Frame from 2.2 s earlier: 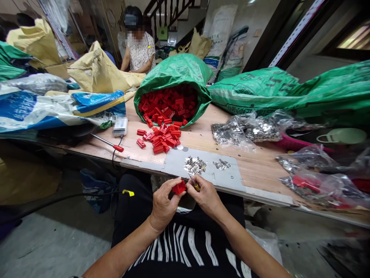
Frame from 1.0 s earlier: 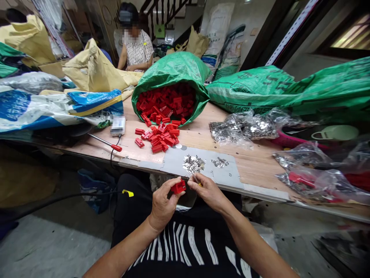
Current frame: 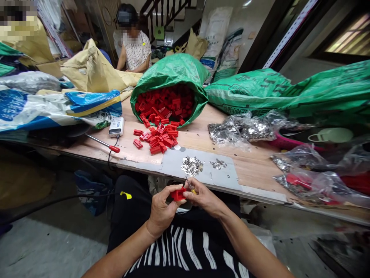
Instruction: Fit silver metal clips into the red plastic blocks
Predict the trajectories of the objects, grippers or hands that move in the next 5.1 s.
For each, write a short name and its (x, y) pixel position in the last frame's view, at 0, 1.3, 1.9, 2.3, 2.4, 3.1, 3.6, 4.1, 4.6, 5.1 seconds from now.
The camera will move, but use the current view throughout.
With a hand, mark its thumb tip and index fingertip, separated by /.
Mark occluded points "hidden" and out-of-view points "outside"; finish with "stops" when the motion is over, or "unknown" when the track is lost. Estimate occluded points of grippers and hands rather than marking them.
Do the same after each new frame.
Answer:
red plastic block: (179, 195) (167, 179) (169, 180) (169, 180) (169, 180) (171, 174) (171, 173) (166, 168) (167, 168) (169, 169)
small yellow-handled screwdriver: (193, 189) hidden hidden hidden hidden (187, 174) (187, 177) (181, 173) stops
left hand: (184, 199)/(181, 187) (168, 180)/(165, 168) (169, 180)/(166, 170) (169, 180)/(167, 170) (169, 180)/(167, 170) (170, 174)/(169, 164) (172, 173)/(172, 162) (170, 173)/(169, 160) (171, 174)/(173, 162) (171, 174)/(173, 163)
right hand: (184, 192)/(187, 189) (185, 168)/(183, 168) (185, 168)/(184, 168) (185, 168)/(184, 168) (185, 168)/(184, 168) (178, 175)/(179, 178) (179, 177)/(177, 180) (181, 173)/(174, 169) (179, 174)/(174, 174) (178, 175)/(174, 175)

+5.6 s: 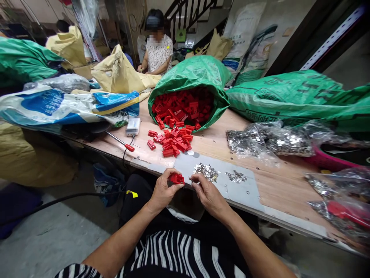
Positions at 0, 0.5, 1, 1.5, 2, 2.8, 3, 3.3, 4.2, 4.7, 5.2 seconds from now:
red plastic block: (176, 178) (183, 187) (184, 190) (184, 196) hidden hidden hidden hidden hidden hidden hidden
red plastic block: hidden hidden hidden hidden hidden (174, 179) (178, 191) (182, 199) (186, 197) (189, 186) (189, 185)
small yellow-handled screwdriver: (196, 183) (195, 187) (196, 190) hidden hidden (184, 181) (187, 197) hidden hidden (225, 184) (222, 189)
left hand: (183, 184)/(181, 173) (179, 180)/(180, 184) (179, 182)/(185, 183) (183, 189)/(181, 194) (180, 198)/(179, 194) (178, 193)/(173, 177) (182, 197)/(181, 188) (184, 199)/(182, 194) (187, 199)/(185, 192) (192, 192)/(187, 182) (192, 192)/(190, 181)
right hand: (194, 184)/(189, 181) (192, 192)/(185, 182) (191, 193)/(184, 186) (193, 181)/(187, 181) (181, 158)/(177, 152) (180, 184)/(179, 182) (183, 202)/(181, 200) (227, 177)/(224, 177) (238, 171)/(237, 171) (214, 180)/(213, 180) (211, 187)/(209, 187)

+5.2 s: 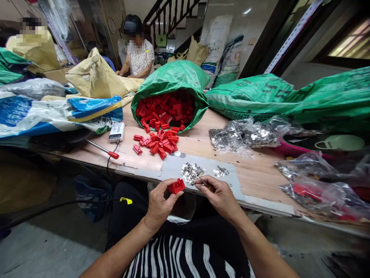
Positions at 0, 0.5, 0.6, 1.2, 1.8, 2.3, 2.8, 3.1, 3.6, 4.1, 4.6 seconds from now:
red plastic block: (176, 186) (177, 190) (178, 189) (181, 197) (184, 206) (176, 193) (171, 189) (171, 189) (176, 188) (176, 189) (175, 184)
small yellow-handled screwdriver: (207, 185) (193, 189) (194, 189) (195, 189) (197, 202) (199, 190) (197, 187) (196, 186) (194, 184) (191, 186) (189, 183)
silver metal clip: (195, 182) (183, 186) (183, 185) hidden hidden hidden hidden hidden hidden hidden hidden
left hand: (180, 192)/(177, 182) (181, 195)/(179, 183) (181, 195)/(179, 183) (182, 200)/(185, 189) (188, 213)/(189, 200) (178, 197)/(177, 188) (174, 191)/(171, 184) (174, 192)/(171, 185) (180, 193)/(177, 183) (181, 194)/(179, 183) (175, 187)/(175, 175)
right hand: (197, 185)/(195, 185) (185, 189)/(182, 192) (187, 188)/(183, 190) (185, 192)/(189, 189) (190, 206)/(190, 200) (190, 192)/(191, 191) (190, 183)/(189, 183) (191, 182)/(190, 183) (184, 182)/(184, 178) (181, 185)/(181, 182) (184, 182)/(180, 180)

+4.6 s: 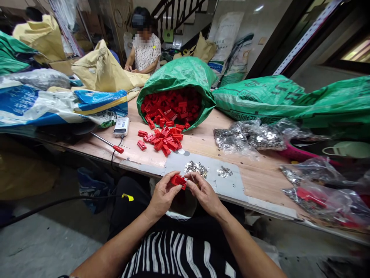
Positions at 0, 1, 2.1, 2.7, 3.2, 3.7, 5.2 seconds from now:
red plastic block: (179, 181) (174, 173) (171, 175) (177, 185) (179, 190) hidden hidden
small yellow-handled screwdriver: (193, 181) (186, 179) (187, 177) (189, 186) (191, 187) (188, 163) hidden
left hand: (180, 184)/(180, 172) (176, 177)/(181, 167) (175, 180)/(176, 172) (173, 178)/(178, 180) (174, 181)/(180, 182) (175, 191)/(175, 185) (184, 195)/(182, 186)
right hand: (189, 180)/(184, 177) (184, 180)/(179, 179) (185, 179)/(180, 177) (186, 193)/(178, 177) (189, 187)/(179, 184) (182, 163)/(179, 159) (231, 176)/(230, 176)

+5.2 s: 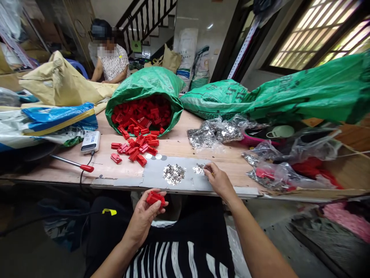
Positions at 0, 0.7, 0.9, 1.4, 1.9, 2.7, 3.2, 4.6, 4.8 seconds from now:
red plastic block: (156, 199) (157, 194) (156, 190) (156, 190) (156, 191) (152, 187) (155, 189) (156, 194) (156, 193)
small yellow-handled screwdriver: hidden hidden (215, 166) (173, 186) (178, 182) (171, 189) (171, 194) (172, 192) (173, 192)
silver metal clip: hidden hidden (208, 165) (165, 187) (167, 181) (162, 188) (162, 193) (163, 189) (163, 189)
left hand: (161, 199)/(160, 191) (161, 198)/(155, 188) (161, 195)/(154, 186) (161, 194)/(158, 183) (160, 196)/(157, 184) (159, 191)/(156, 180) (160, 195)/(159, 181) (160, 200)/(155, 189) (159, 200)/(155, 190)
right hand: (204, 170)/(203, 170) (209, 168)/(208, 169) (207, 166)/(207, 166) (167, 188)/(166, 189) (169, 185)/(167, 184) (163, 194)/(160, 194) (162, 201)/(160, 201) (167, 192)/(164, 194) (168, 192)/(165, 195)

